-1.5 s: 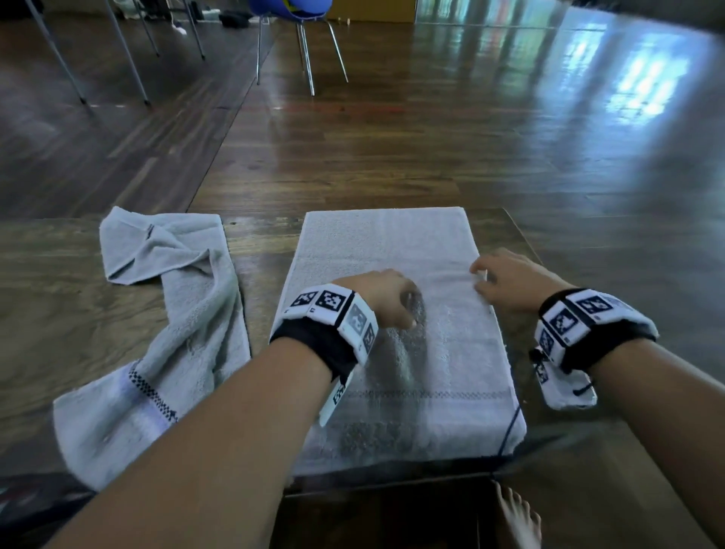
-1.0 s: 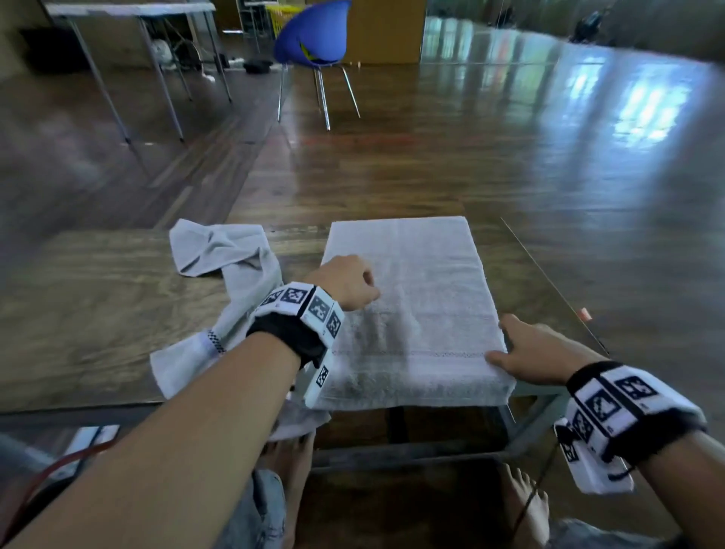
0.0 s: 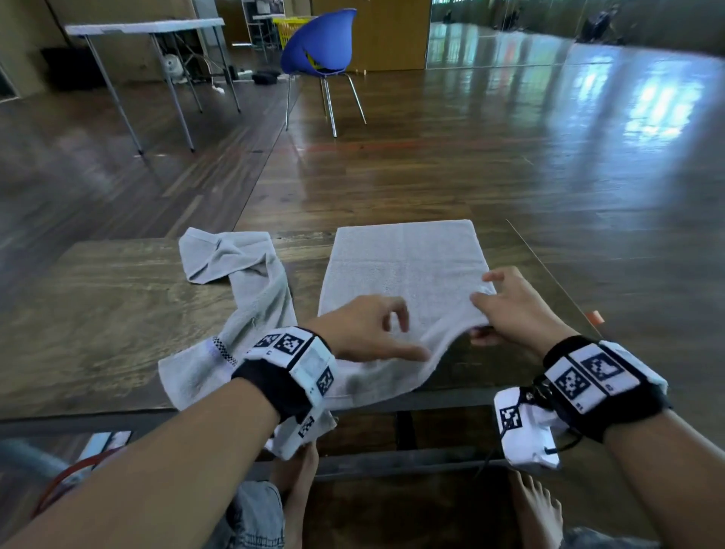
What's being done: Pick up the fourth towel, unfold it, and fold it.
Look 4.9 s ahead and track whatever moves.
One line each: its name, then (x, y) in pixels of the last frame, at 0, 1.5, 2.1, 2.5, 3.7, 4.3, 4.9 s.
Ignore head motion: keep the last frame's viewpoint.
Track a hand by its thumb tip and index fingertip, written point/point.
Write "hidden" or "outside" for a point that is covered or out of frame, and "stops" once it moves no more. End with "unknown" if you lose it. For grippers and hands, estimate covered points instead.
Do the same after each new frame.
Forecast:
grey towel with checkered stripe: (408, 294) (405, 275) (406, 249) (407, 305) (416, 305) (413, 306) (417, 322)
left hand: (432, 357)/(407, 333) (315, 251)/(315, 261) (300, 217)/(306, 234) (331, 304)/(322, 314) (343, 284)/(337, 281) (336, 300)/(339, 300) (337, 284)/(336, 282)
right hand: (472, 294)/(482, 279) (507, 285)/(510, 290) (517, 219)/(511, 218) (499, 300)/(498, 304) (490, 267)/(506, 292) (478, 301)/(479, 306) (491, 274)/(491, 279)

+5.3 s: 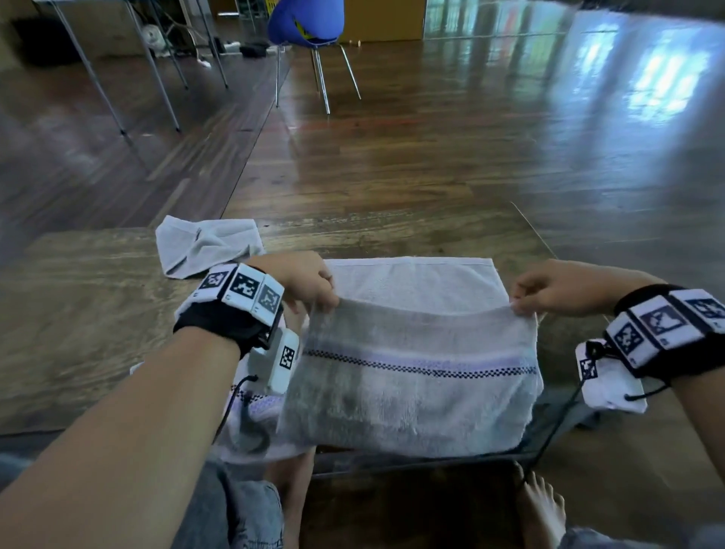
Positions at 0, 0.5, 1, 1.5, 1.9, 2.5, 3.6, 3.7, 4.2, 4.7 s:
grey towel with checkered stripe: (415, 357) (417, 341) (430, 348) (424, 354) (422, 345) (428, 348) (430, 352) (430, 351) (437, 334) (433, 335)
left hand: (329, 306)/(327, 308) (324, 260)/(322, 258) (377, 252)/(380, 257) (447, 279)/(435, 265) (443, 261)/(431, 254) (455, 247)/(444, 247) (451, 256)/(436, 260) (443, 270)/(437, 272) (353, 261)/(338, 270) (337, 262)/(339, 251)
right hand: (511, 309)/(519, 315) (472, 259)/(475, 265) (469, 292)/(473, 293) (440, 277)/(444, 266) (462, 243)/(453, 236) (456, 252)/(456, 243) (447, 252)/(449, 251) (449, 251)/(450, 251) (541, 237)/(544, 231) (536, 243)/(538, 234)

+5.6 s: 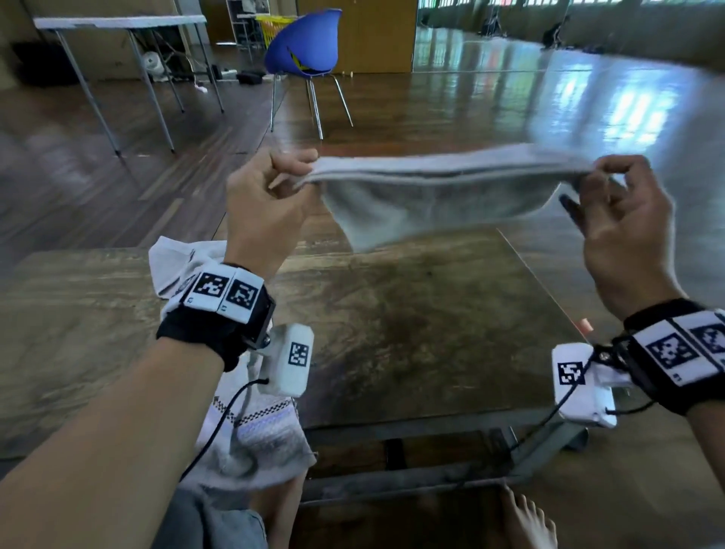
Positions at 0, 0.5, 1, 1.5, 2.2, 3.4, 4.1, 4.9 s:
grey towel with checkered stripe: (436, 192) (418, 325) (421, 332) (421, 333) (407, 291) (413, 333) (406, 330) (394, 322)
left hand: (323, 185)/(309, 177) (309, 361)/(309, 350) (335, 291)/(331, 295) (337, 291)/(335, 292) (321, 303)/(304, 310) (387, 320)/(368, 321) (402, 354)/(388, 299) (346, 329)/(330, 328)
right hand: (590, 167)/(591, 171) (533, 342)/(533, 346) (500, 293)/(506, 299) (495, 295)/(499, 296) (500, 310)/(510, 319) (441, 324)/(462, 338) (415, 353)/(421, 308) (429, 360)/(412, 320)

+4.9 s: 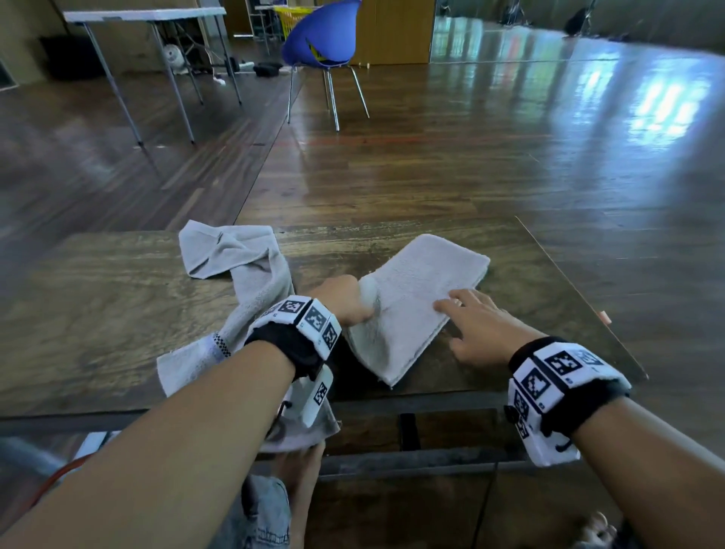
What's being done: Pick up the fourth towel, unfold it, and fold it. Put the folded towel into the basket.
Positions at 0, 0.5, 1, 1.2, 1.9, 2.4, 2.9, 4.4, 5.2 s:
grey towel with checkered stripe: (415, 303) (430, 273) (433, 315) (438, 300) (436, 295) (429, 300) (428, 299) outside outside
left hand: (368, 308)/(353, 308) (375, 280)/(403, 274) (413, 296)/(381, 309) (410, 271)/(392, 285) (399, 262)/(389, 247) (424, 303)/(404, 281) (413, 296)/(386, 289) outside outside
right hand: (449, 340)/(432, 302) (434, 313)/(440, 305) (465, 312)/(465, 316) (471, 279)/(470, 288) (472, 283)/(478, 274) (438, 304)/(429, 281) (438, 301)/(449, 273) outside/(10, 529) (124, 524)/(126, 503)

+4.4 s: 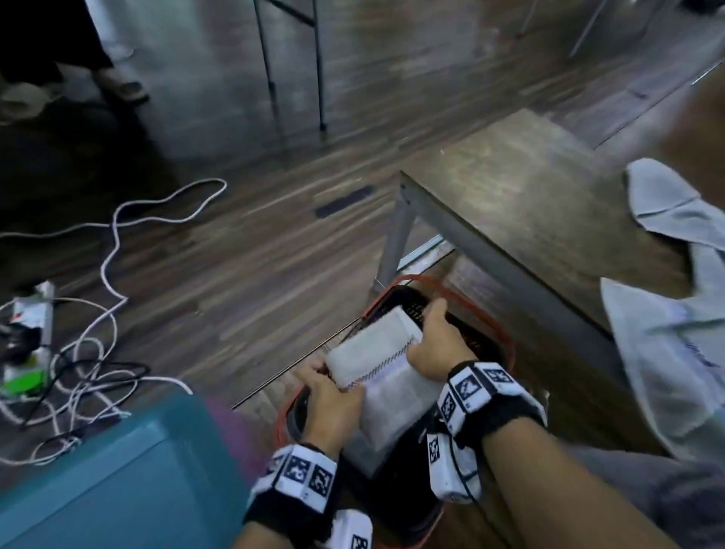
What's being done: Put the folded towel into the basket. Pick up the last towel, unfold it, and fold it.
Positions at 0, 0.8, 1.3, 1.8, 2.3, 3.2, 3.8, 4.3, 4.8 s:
grey towel with checkered stripe: (382, 374) (410, 354) (461, 364) hidden hidden hidden hidden hidden hidden
grey towel with checkered stripe: (685, 328) (685, 328) (685, 328) (702, 324) outside outside outside outside outside
left hand: (358, 385)/(328, 366) (392, 384)/(390, 374) (463, 301)/(469, 303) (695, 328)/(652, 323) outside unknown
right hand: (414, 346)/(434, 304) (442, 350)/(438, 335) (485, 278)/(484, 289) outside outside unknown

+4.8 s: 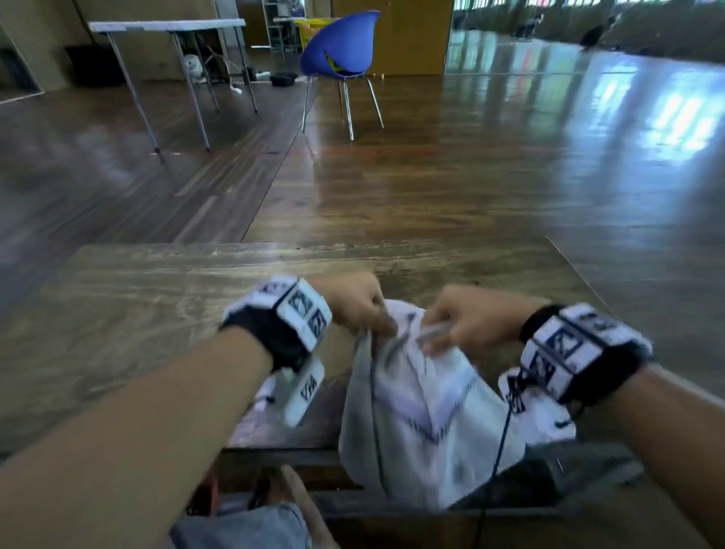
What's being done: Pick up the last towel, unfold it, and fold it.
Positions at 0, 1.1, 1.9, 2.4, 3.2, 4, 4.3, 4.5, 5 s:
grey towel with checkered stripe: (421, 408) (426, 191) (435, 248) (455, 287) (463, 398) (445, 390) (446, 381) (448, 369) (457, 361)
left hand: (393, 326)/(363, 330) (351, 140)/(350, 153) (361, 241)/(352, 250) (338, 281)/(323, 304) (330, 344)/(321, 356) (367, 292)/(362, 293) (355, 287)/(352, 288) (335, 264)/(335, 265) (298, 256)/(303, 244)
right hand: (420, 349)/(436, 359) (524, 142)/(520, 130) (527, 258)/(519, 261) (634, 288)/(645, 321) (619, 345)/(625, 361) (500, 299)/(511, 303) (519, 279)/(524, 284) (561, 250)/(558, 255) (680, 256)/(658, 255)

